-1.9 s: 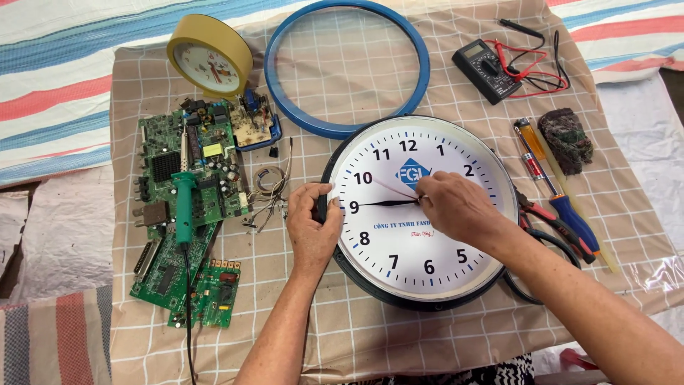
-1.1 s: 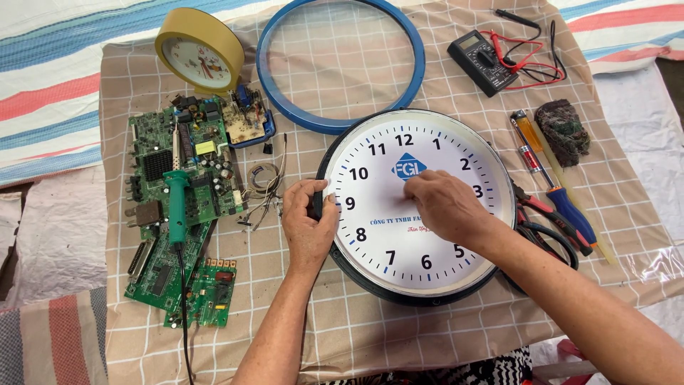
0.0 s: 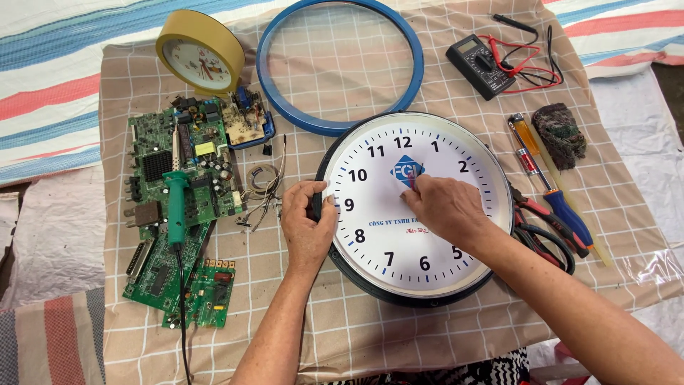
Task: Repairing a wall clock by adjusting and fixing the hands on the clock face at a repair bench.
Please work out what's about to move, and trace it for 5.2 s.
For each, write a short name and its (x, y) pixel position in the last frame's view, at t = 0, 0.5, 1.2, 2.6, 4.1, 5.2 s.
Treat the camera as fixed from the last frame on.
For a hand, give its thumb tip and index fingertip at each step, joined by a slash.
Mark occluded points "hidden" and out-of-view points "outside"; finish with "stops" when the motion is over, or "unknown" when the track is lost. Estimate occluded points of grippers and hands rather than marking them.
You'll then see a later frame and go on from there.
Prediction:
red second hand: (413, 184) (399, 193) (392, 207) (401, 192) stops
long black minute hand: hidden (421, 239) (386, 185) (385, 222) hidden hidden
short black hour hand: hidden (407, 219) hidden (415, 180) hidden hidden
right hand: (409, 192)/(419, 198) (414, 197)/(410, 194) (418, 198)/(403, 192) (410, 197)/(416, 198) (413, 197)/(419, 204) (415, 200)/(418, 206)

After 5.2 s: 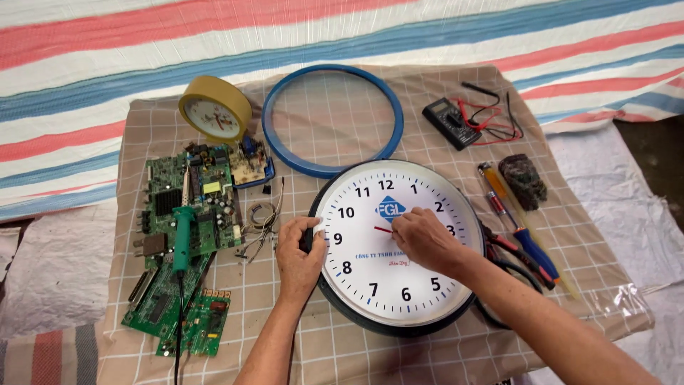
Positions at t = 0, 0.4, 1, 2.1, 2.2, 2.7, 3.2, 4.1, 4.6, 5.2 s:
round white-faced wall clock: (398, 242) (397, 243) (395, 242) (395, 242) (395, 241) (395, 241) (396, 241) (372, 240) stops
red second hand: (385, 230) (383, 235) (386, 244) (382, 231) (382, 233) (397, 234) (397, 234) (395, 231) (395, 217) (379, 238)
long black minute hand: hidden hidden hidden hidden hidden (414, 233) (422, 234) (400, 231) (387, 213) (380, 208)
left hand: (320, 234)/(316, 223) (319, 235)/(315, 223) (320, 234)/(317, 224) (319, 235)/(317, 224) (319, 235)/(317, 224) (319, 235)/(315, 223) (328, 238)/(312, 224) (376, 233)/(375, 230) (375, 235)/(371, 232) (373, 233)/(386, 233)
right hand: (397, 236)/(400, 242) (394, 237)/(397, 237) (401, 236)/(398, 235) (398, 238)/(398, 240) (399, 240)/(399, 240) (420, 219)/(426, 222) (465, 230)/(482, 215) (443, 226)/(454, 213) (453, 221)/(455, 212) (448, 225)/(453, 214)

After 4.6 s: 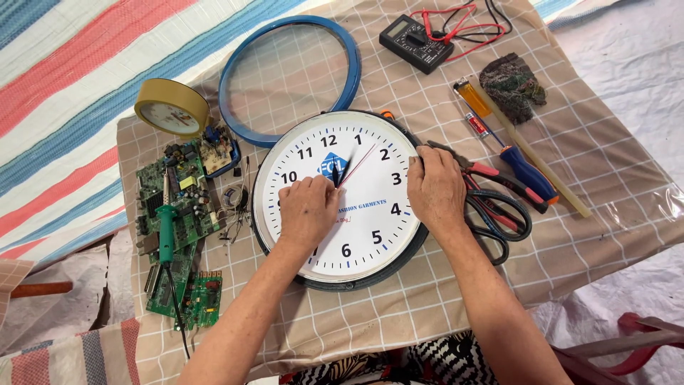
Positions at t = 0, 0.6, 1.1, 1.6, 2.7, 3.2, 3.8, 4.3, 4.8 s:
red second hand: (355, 168) (335, 194) (344, 195) (336, 176) (347, 185) stops
long black minute hand: (345, 166) (329, 163) hidden hidden hidden (322, 193) hidden hidden (323, 194)
short black hour hand: (335, 173) (330, 167) hidden hidden (335, 207) (336, 214) hidden hidden hidden
right hand: (414, 157)/(419, 147) (411, 162)/(417, 149) (409, 163)/(418, 149) (410, 162)/(418, 148) (385, 186)/(374, 183) (370, 216)/(346, 196) (369, 208)/(346, 189) (368, 212)/(343, 194) (368, 203)/(345, 189)

